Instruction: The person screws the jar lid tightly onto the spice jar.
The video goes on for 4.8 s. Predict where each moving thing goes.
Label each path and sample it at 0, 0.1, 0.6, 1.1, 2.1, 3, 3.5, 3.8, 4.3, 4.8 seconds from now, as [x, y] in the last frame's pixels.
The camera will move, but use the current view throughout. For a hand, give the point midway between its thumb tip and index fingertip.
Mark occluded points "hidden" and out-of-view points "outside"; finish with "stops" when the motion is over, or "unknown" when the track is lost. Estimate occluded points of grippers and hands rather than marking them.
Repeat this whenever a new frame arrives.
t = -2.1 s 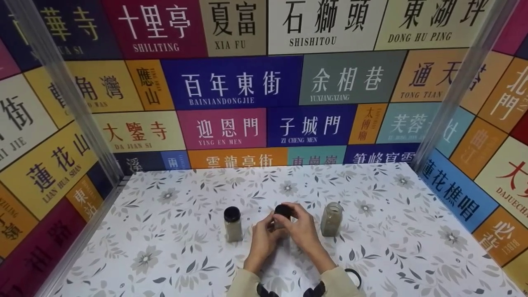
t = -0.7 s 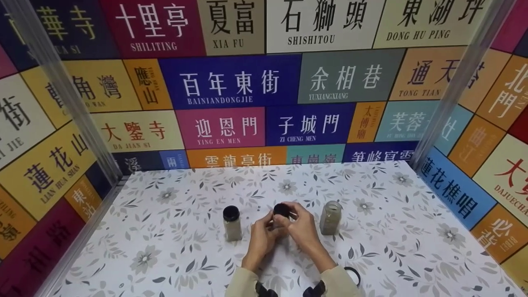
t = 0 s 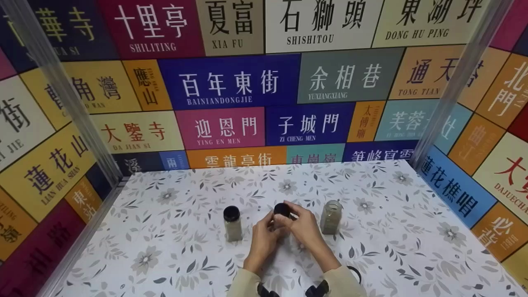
left hand: [290, 214] [289, 215] [283, 219] [284, 230] [317, 233] [330, 222] [336, 210] [338, 209] stops
right hand: [285, 205] [285, 204] [291, 206] [306, 216] [337, 242] [350, 264] [350, 268] [350, 272] [347, 272] [350, 264]

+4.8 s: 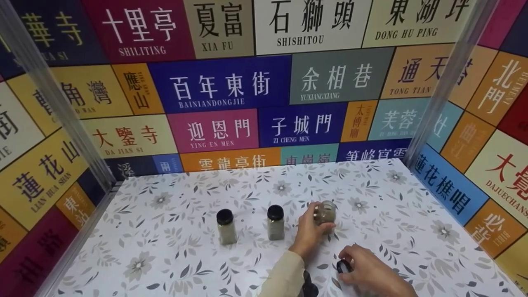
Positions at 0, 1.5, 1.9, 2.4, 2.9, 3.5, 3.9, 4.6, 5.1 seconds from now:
black jar lid: [344, 266] [335, 214] [332, 205] [329, 203] stops
right hand: [344, 265] [336, 208] [333, 199] stops

